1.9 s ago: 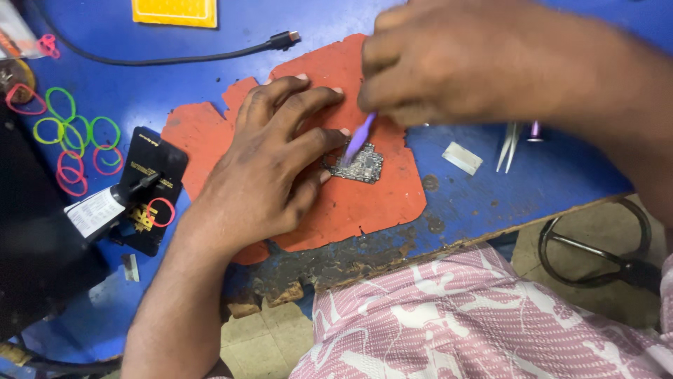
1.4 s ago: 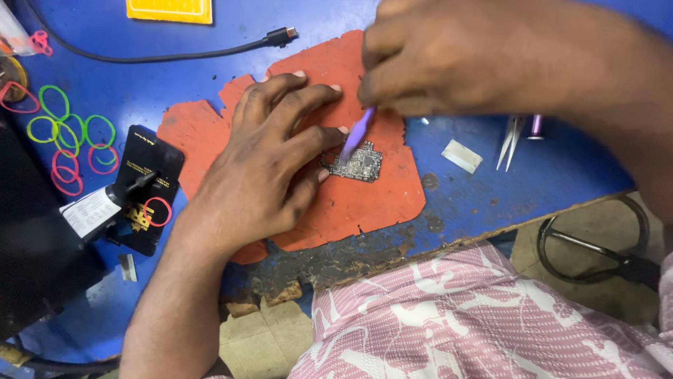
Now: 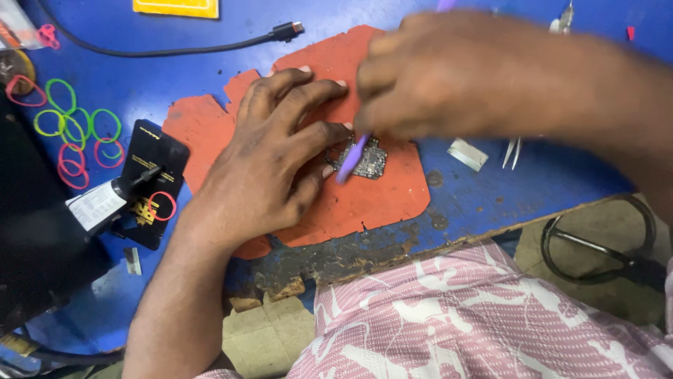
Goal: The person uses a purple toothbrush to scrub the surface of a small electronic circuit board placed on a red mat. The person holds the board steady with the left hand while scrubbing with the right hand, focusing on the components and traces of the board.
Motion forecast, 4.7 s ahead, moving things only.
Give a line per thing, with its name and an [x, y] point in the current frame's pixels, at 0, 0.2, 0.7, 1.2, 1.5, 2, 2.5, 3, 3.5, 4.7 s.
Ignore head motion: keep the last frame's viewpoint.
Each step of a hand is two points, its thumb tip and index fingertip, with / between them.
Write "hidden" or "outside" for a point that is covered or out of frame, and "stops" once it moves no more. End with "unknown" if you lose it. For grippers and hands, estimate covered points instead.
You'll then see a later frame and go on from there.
purple toothbrush: [354, 156] [351, 159] [364, 126] [361, 156] [362, 161] [371, 140] [383, 137] [372, 172] [366, 141] [348, 158]
right hand: [403, 141]/[384, 131] [402, 146]/[386, 133] [399, 111]/[377, 96] [404, 141]/[388, 130] [400, 151]/[390, 136] [408, 137]/[397, 119] [410, 120]/[391, 115] [411, 160]/[395, 144] [408, 134]/[400, 115] [400, 142]/[374, 135]

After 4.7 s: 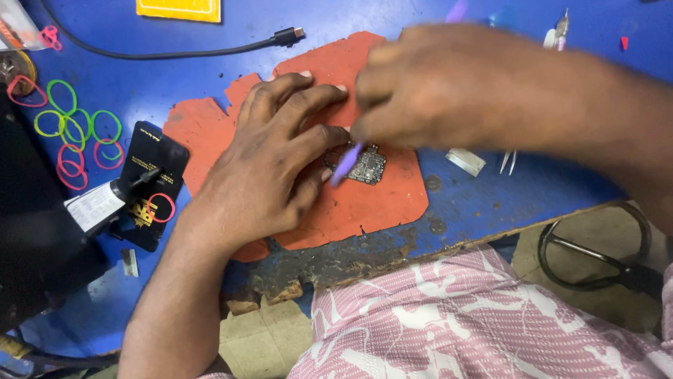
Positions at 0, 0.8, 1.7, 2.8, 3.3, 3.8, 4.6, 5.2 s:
purple toothbrush: [349, 160] [361, 136] [359, 137] [354, 154] [351, 165] [368, 139] [375, 158] [357, 152]
right hand: [401, 145]/[375, 137] [400, 117]/[376, 106] [401, 122]/[376, 108] [402, 136]/[369, 126] [404, 150]/[375, 139] [412, 118]/[381, 112] [416, 143]/[379, 138] [410, 138]/[382, 128]

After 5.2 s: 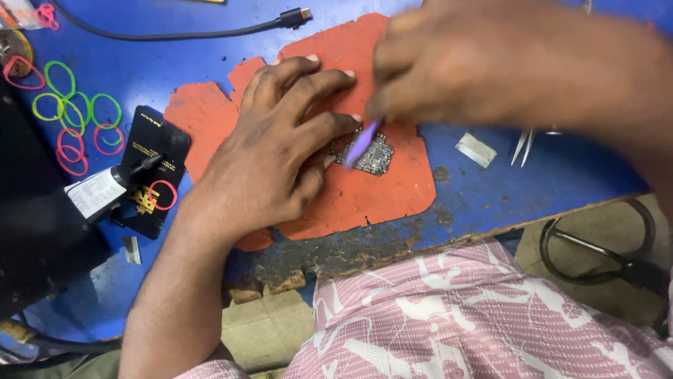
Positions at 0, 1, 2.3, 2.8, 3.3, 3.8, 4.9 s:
purple toothbrush: [364, 141] [362, 131] [355, 162] [375, 123] [378, 138] [374, 166] [364, 96]
small circuit board: [364, 154] [364, 154] [363, 157] [364, 158] [362, 154] [360, 153] [348, 113]
left hand: [318, 159]/[348, 126] [319, 159]/[347, 124] [316, 163]/[347, 126] [315, 164]/[347, 130] [318, 159]/[348, 126] [322, 160]/[346, 126] [325, 148]/[307, 103]
right hand: [420, 127]/[390, 116] [416, 123]/[390, 107] [413, 153]/[400, 141] [434, 112]/[408, 102] [433, 119]/[404, 111] [430, 156]/[397, 146] [420, 85]/[381, 77]

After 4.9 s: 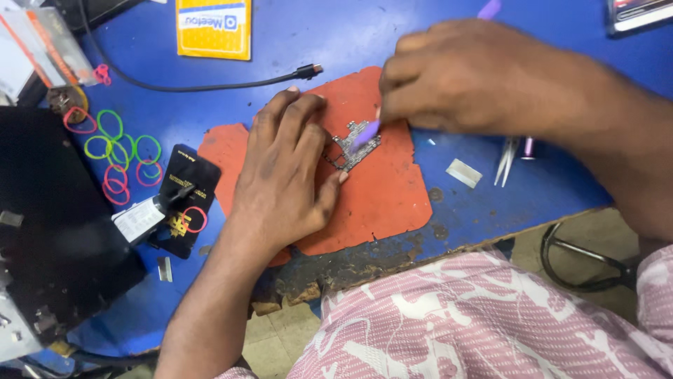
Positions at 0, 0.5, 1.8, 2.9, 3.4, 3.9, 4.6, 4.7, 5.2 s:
purple toothbrush: [368, 133] [353, 147] [350, 135] [350, 134] [358, 127] [345, 140] [358, 132] [357, 134] [360, 143]
left hand: [336, 175]/[321, 140] [335, 171]/[320, 141] [325, 174]/[316, 141] stops
right hand: [414, 123]/[382, 118] [398, 144]/[378, 144] [399, 133]/[381, 131] [390, 138]/[385, 129] [405, 121]/[388, 120] [399, 143]/[376, 138] [407, 130]/[393, 126] [404, 133]/[393, 131] [408, 146]/[396, 143]

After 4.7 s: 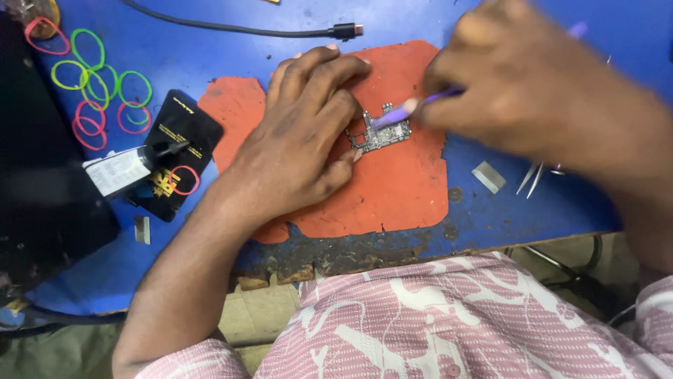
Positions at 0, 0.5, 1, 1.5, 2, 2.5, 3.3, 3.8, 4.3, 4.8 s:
purple toothbrush: [395, 116] [399, 127] [386, 137] [403, 133] [378, 141] [402, 130] [378, 144] [399, 115] [400, 112] [389, 117]
right hand: [450, 125]/[436, 120] [452, 140]/[438, 135] [446, 153]/[417, 142] [452, 145]/[433, 134] [443, 154]/[410, 140] [455, 140]/[437, 131] [441, 156]/[409, 142] [457, 122]/[439, 111] [453, 113]/[432, 105] [444, 123]/[427, 118]

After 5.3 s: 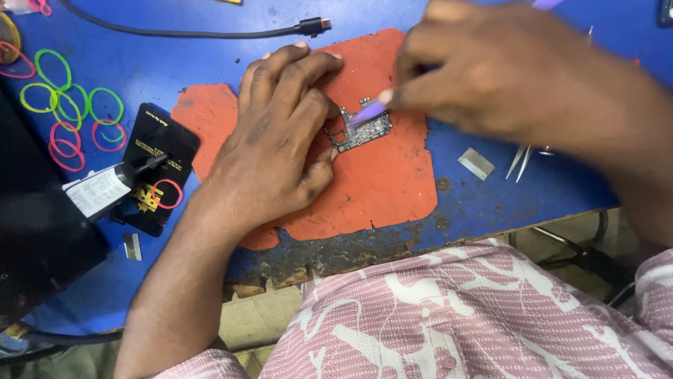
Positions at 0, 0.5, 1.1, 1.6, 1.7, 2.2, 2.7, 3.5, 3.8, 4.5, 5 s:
purple toothbrush: [371, 111] [365, 111] [352, 123] [374, 111] [373, 109] [352, 120] [380, 108] [352, 116] [351, 115] [357, 116] [387, 105]
right hand: [425, 112]/[406, 104] [425, 110]/[400, 106] [406, 124]/[394, 121] [433, 111]/[406, 101] [428, 106]/[398, 100] [413, 123]/[395, 119] [429, 108]/[405, 99] [412, 121]/[396, 115] [404, 122]/[390, 116] [416, 119]/[401, 115] [439, 107]/[417, 95]

